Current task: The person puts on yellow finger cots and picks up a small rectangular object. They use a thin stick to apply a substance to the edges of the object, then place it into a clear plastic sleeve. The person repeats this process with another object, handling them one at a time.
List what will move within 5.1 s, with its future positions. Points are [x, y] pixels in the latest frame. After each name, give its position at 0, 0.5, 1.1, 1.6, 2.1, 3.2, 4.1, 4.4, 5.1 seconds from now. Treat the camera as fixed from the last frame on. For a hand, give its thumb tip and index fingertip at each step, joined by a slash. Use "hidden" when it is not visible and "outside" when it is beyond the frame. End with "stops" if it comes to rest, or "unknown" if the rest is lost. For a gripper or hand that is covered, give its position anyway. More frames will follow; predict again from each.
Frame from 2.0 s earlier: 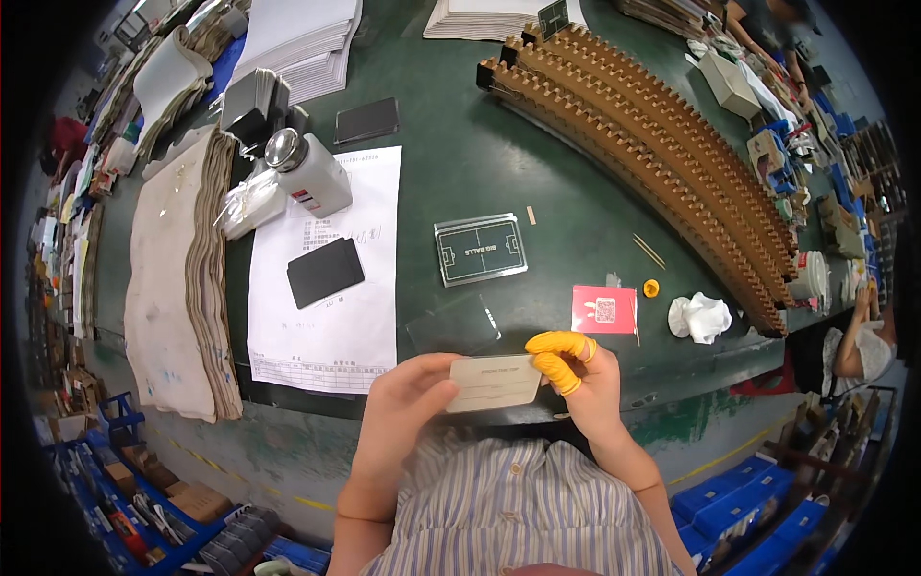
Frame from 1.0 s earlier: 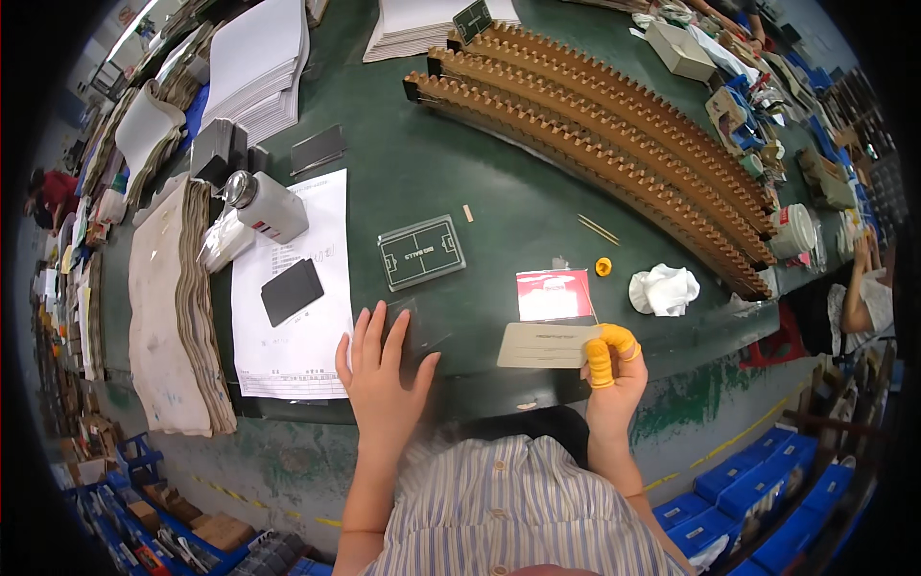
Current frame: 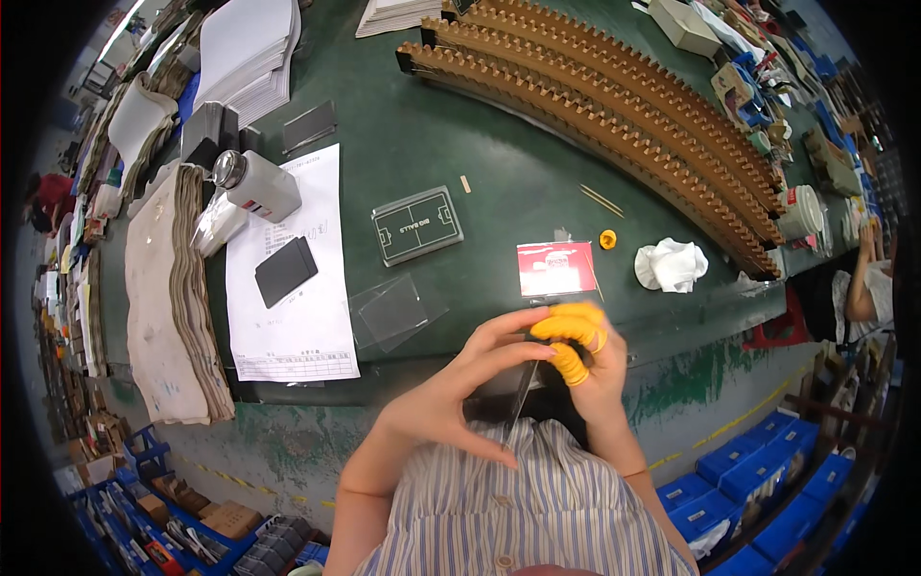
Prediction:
dark metal card with soccer field print: [524, 396] [483, 366] [493, 353] [493, 353] [489, 351] [487, 351] [497, 363] [503, 370] [503, 370]
left hand: [513, 469]/[553, 352] [500, 448]/[486, 297] [518, 416]/[494, 290] [516, 417]/[495, 291] [514, 413]/[486, 287] [513, 414]/[483, 288] [518, 428]/[509, 306] [518, 429]/[515, 313] [519, 428]/[518, 312]
right hand: [538, 351]/[545, 327] [547, 304]/[550, 241] [568, 308]/[571, 287] [560, 306]/[564, 286] [560, 304]/[564, 286] [587, 313]/[597, 287] [527, 372]/[534, 348] [523, 365]/[527, 342] [543, 350]/[545, 318]

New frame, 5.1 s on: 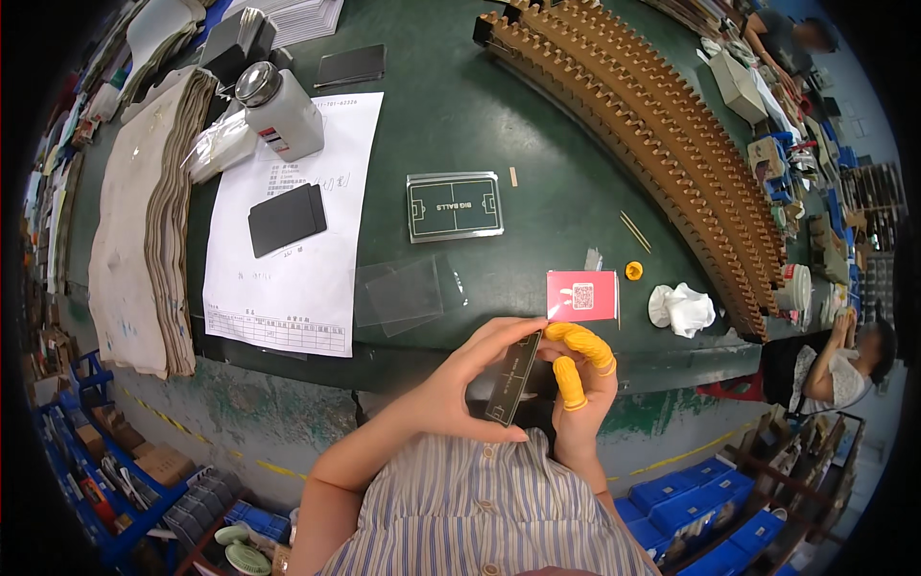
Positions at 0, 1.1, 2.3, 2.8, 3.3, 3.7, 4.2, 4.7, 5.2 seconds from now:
right hand: [556, 365]/[566, 335] [548, 365]/[541, 355] [553, 361]/[540, 351] [552, 363]/[541, 351] [550, 364]/[541, 349] [553, 368]/[538, 359] [552, 366]/[539, 350] [596, 328]/[586, 296] [594, 329]/[575, 303]

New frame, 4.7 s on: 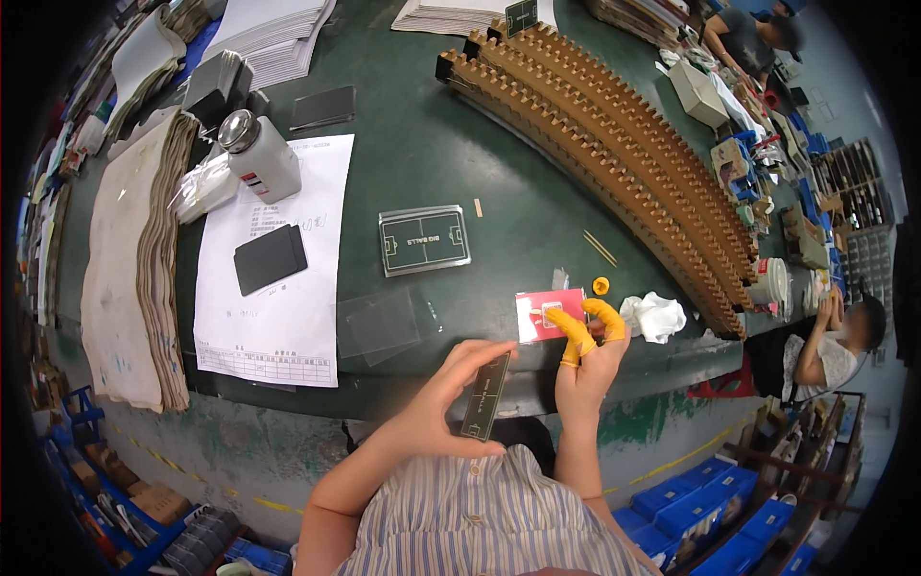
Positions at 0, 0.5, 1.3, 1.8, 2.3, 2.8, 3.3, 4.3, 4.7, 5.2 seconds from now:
right hand: [569, 344]/[556, 314] [567, 345]/[545, 322] [536, 375]/[521, 366] [540, 374]/[525, 363] [537, 381]/[523, 370] [537, 377]/[520, 360] [540, 383]/[522, 371] [540, 379]/[526, 358] [538, 387]/[523, 370] [553, 337]/[558, 313]

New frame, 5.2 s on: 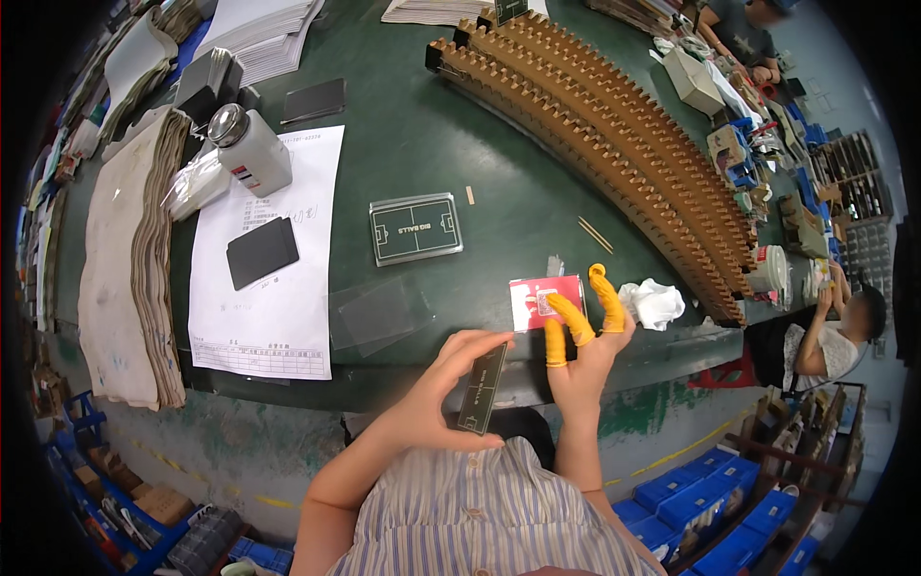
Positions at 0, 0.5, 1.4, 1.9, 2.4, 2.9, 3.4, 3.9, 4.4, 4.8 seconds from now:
right hand: [549, 325]/[553, 301] [539, 332]/[540, 310] [516, 371]/[516, 353] [516, 366]/[512, 350] stops

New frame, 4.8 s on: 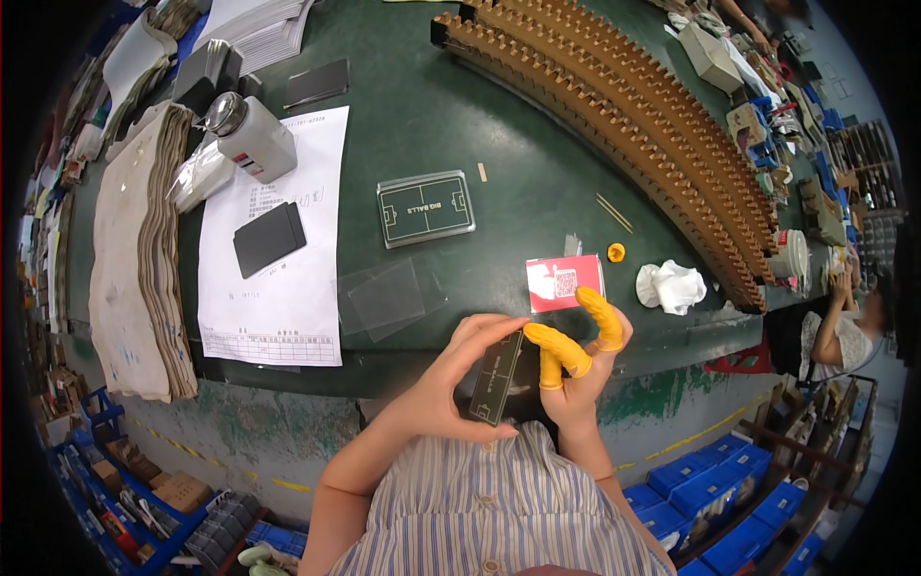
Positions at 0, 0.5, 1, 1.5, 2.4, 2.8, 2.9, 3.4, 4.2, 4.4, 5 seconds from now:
dark metal card with soccer field print: [497, 377] [496, 377] [495, 377] [484, 370] [464, 357] [493, 354] [497, 351] [499, 348] [486, 350] stops
left hand: [508, 436]/[521, 322] [511, 436]/[522, 322] [510, 436]/[522, 322] [485, 430]/[506, 307] [440, 413]/[489, 294] [525, 384]/[489, 299] [528, 380]/[486, 293] [533, 390]/[473, 296] [520, 396]/[455, 288] [520, 393]/[463, 287] [519, 391]/[468, 285]
right hand: [538, 346]/[531, 331] [536, 348]/[530, 332] [534, 355]/[525, 342] [558, 339]/[582, 307] [527, 359]/[561, 316] [557, 342]/[582, 310] [562, 336]/[588, 305] [546, 352]/[569, 316] [559, 304]/[565, 286] stops

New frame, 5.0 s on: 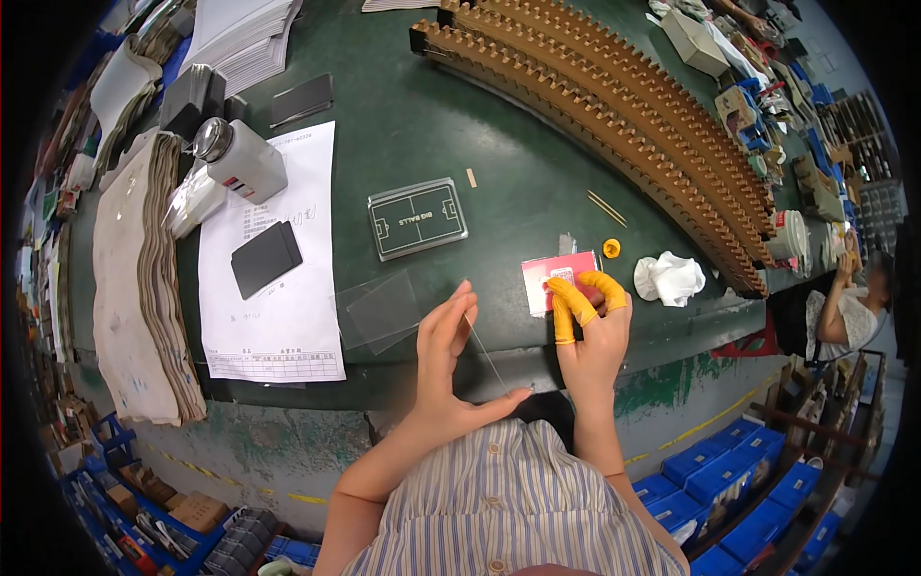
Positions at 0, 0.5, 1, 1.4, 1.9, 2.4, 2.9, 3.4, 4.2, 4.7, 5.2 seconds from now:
dark metal card with soccer field print: [486, 356] [485, 353] [492, 362] [490, 364] [492, 366] [492, 367] [492, 367] [494, 369] [488, 368] [491, 371] [488, 378]
left hand: [523, 393]/[463, 293] [524, 394]/[466, 293] [522, 404]/[483, 301] [523, 406]/[486, 304] [520, 407]/[492, 309] [520, 406]/[494, 308] [520, 408]/[496, 310] [522, 408]/[499, 313] [518, 413]/[487, 306] [517, 418]/[490, 309] [513, 430]/[491, 314]
right hand: [556, 304]/[561, 284] [585, 326]/[592, 304] [558, 376]/[557, 357] [528, 401]/[518, 388] [521, 398]/[512, 385] [521, 397]/[510, 385] [523, 396]/[510, 383] [527, 395]/[514, 382] [638, 311]/[657, 279] [725, 523]/[719, 503] [626, 297]/[637, 280]

